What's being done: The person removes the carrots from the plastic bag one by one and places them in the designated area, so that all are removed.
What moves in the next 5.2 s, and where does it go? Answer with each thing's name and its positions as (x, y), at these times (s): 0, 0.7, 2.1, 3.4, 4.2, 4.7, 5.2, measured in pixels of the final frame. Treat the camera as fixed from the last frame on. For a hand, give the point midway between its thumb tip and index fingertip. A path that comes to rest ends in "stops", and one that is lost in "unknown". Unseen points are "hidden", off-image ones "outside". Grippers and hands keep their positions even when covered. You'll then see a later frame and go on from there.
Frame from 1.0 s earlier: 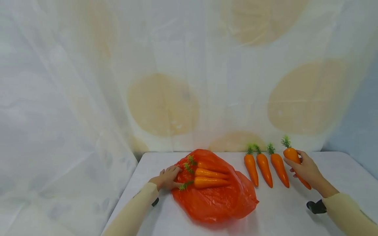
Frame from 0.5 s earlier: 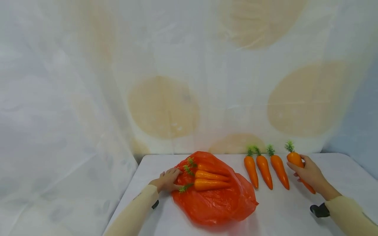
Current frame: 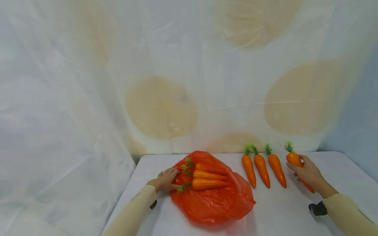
right hand: (294, 160) (297, 161) (295, 162) (296, 166) (295, 167) (295, 168) (304, 162)

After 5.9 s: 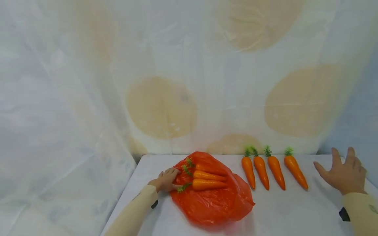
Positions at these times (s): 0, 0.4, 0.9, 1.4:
right hand: (327, 158) (300, 145) (285, 145) (266, 146)

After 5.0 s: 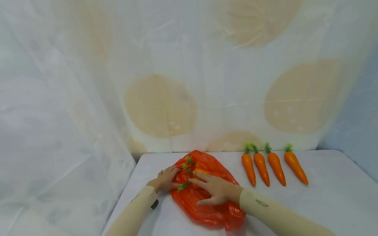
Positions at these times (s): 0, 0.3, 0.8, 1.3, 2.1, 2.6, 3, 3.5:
orange carrot with green top: (202, 187) (204, 193) (208, 199) (206, 195) (205, 178) (209, 178) (226, 167) (243, 150)
right hand: (194, 190) (194, 195) (198, 198) (194, 188) (194, 168) (196, 170) (214, 158) (234, 132)

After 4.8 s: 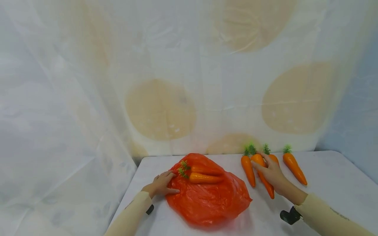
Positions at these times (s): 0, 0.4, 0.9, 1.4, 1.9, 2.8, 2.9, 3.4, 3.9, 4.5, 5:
orange carrot with green top: (263, 174) (266, 185) (267, 193) (265, 197) (264, 199) (263, 200) (262, 199) (260, 196) stops
right hand: (254, 157) (257, 168) (261, 178) (259, 183) (257, 184) (259, 190) (257, 188) (257, 184) (256, 165) (247, 160) (239, 161)

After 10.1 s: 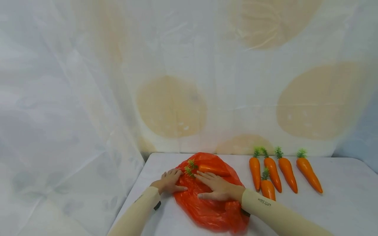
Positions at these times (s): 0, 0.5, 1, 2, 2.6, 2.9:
orange carrot with green top: (207, 183) (209, 193) (210, 194) (210, 180) (219, 173) (227, 168)
right hand: (197, 184) (198, 190) (201, 191) (200, 173) (208, 167) (217, 161)

